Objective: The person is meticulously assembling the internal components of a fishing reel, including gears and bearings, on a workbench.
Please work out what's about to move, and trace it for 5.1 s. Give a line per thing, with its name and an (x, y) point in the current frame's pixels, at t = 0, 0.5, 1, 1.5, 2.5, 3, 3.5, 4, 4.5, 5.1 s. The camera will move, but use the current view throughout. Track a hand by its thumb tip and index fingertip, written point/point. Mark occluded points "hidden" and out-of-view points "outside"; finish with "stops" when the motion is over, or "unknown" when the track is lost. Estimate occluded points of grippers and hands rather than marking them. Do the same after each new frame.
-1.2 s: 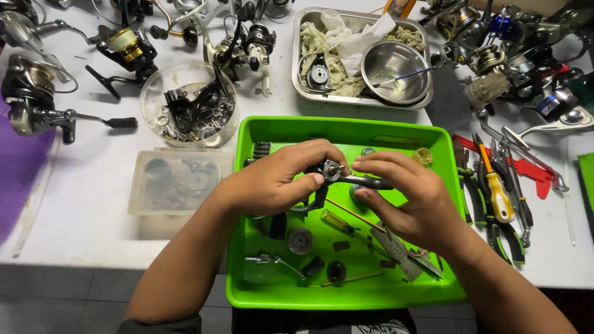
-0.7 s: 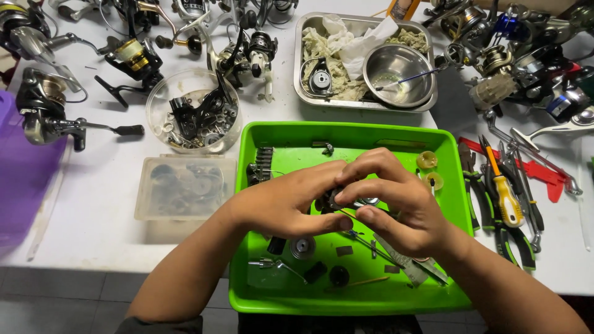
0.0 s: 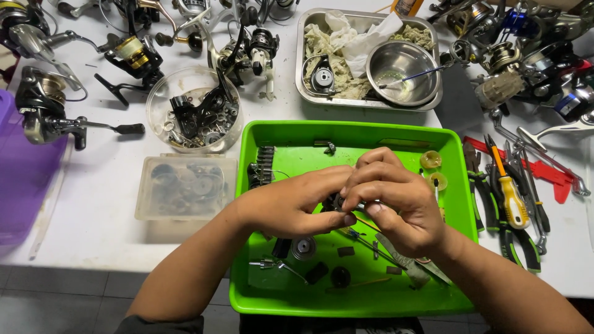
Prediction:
dark grey fishing reel body: (340, 201) (340, 201) (335, 193) (350, 178) (384, 173) (391, 186) (375, 188) (375, 185) (367, 186) (362, 182)
left hand: (353, 221)/(358, 207) (353, 221)/(357, 209) (349, 208)/(346, 195) (332, 184)/(363, 154) (373, 164)/(368, 160) (374, 177)/(363, 180) (360, 165)/(356, 174) (358, 161)/(336, 182) (349, 203)/(344, 168) (351, 197)/(344, 167)
right hand: (369, 204)/(346, 212) (374, 201)/(349, 213) (376, 204)/(360, 179) (392, 148)/(377, 143) (401, 96)/(384, 88) (399, 107)/(382, 96) (394, 113)/(374, 105) (393, 113)/(373, 105) (381, 117)/(363, 111) (380, 115)/(364, 108)

